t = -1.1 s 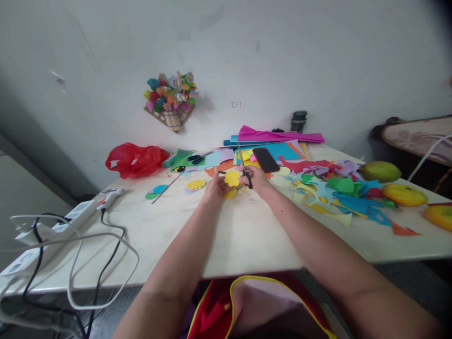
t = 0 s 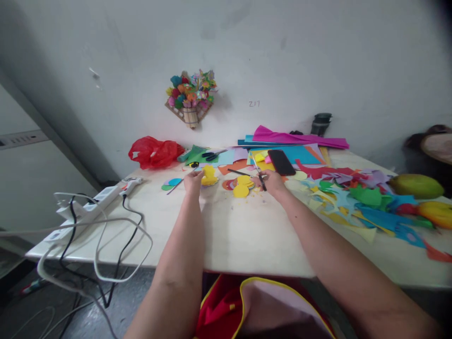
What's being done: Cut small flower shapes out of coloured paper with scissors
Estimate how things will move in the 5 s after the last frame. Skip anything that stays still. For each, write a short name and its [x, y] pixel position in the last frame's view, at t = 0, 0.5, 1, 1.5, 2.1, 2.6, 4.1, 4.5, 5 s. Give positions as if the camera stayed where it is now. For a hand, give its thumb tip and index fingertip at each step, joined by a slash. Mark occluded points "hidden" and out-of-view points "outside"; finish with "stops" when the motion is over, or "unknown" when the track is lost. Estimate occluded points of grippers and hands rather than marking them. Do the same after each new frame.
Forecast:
black-handled scissors: [260, 175] [259, 176] [258, 178] [258, 179] [256, 181] [256, 188] stops
yellow paper circle: [241, 191] [241, 191] [241, 191] [242, 191] [248, 183] [249, 179] [242, 177] stops
left hand: [206, 170]/[204, 174] [197, 173]/[195, 172] [239, 186]/[231, 185] [241, 193]/[234, 189] [247, 182]/[243, 184] [247, 176]/[240, 179] stops

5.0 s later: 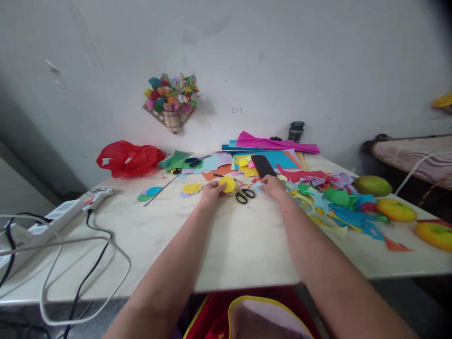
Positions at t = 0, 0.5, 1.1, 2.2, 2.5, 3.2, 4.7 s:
light blue paper circle: [257, 185] [246, 177] [236, 185] [233, 187] stops
left hand: [230, 182]/[226, 186] [231, 183]/[228, 187] [232, 185]/[234, 187] [236, 187]/[236, 188] [236, 187]/[236, 188] [236, 187]/[236, 188] [235, 187]/[232, 189]
right hand: [260, 186]/[261, 183] [248, 176]/[250, 177] [235, 183]/[238, 183] [233, 183]/[239, 187] stops

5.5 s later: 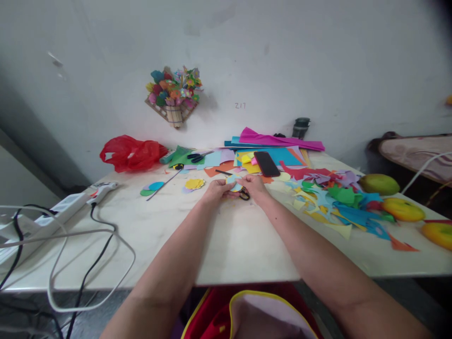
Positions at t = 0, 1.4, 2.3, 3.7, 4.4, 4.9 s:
black-handled scissors: [243, 195] [243, 195] [243, 195] [242, 183] stops
light blue paper circle: [234, 183] [234, 184] [233, 182] [217, 175] stops
left hand: [238, 184]/[235, 186] [233, 178]/[234, 183] [237, 183]/[236, 183] [221, 173]/[218, 175] stops
right hand: [234, 178]/[243, 185] [235, 180]/[241, 185] [235, 179]/[240, 184] [247, 189]/[244, 182] [237, 184]/[238, 185] [233, 189]/[237, 189]

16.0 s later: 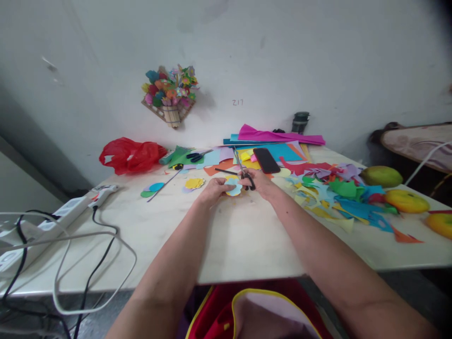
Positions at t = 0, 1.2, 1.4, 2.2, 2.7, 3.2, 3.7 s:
black-handled scissors: [244, 174] [244, 176] [243, 178] [238, 184] stops
light blue paper circle: [232, 186] [229, 178] [224, 175] [219, 172] stops
left hand: [237, 187]/[234, 187] [232, 179]/[228, 182] [228, 175]/[225, 177] [222, 173]/[219, 174] stops
right hand: [237, 183]/[239, 175] [233, 180]/[239, 175] [232, 181]/[238, 178] [228, 184]/[232, 189] stops

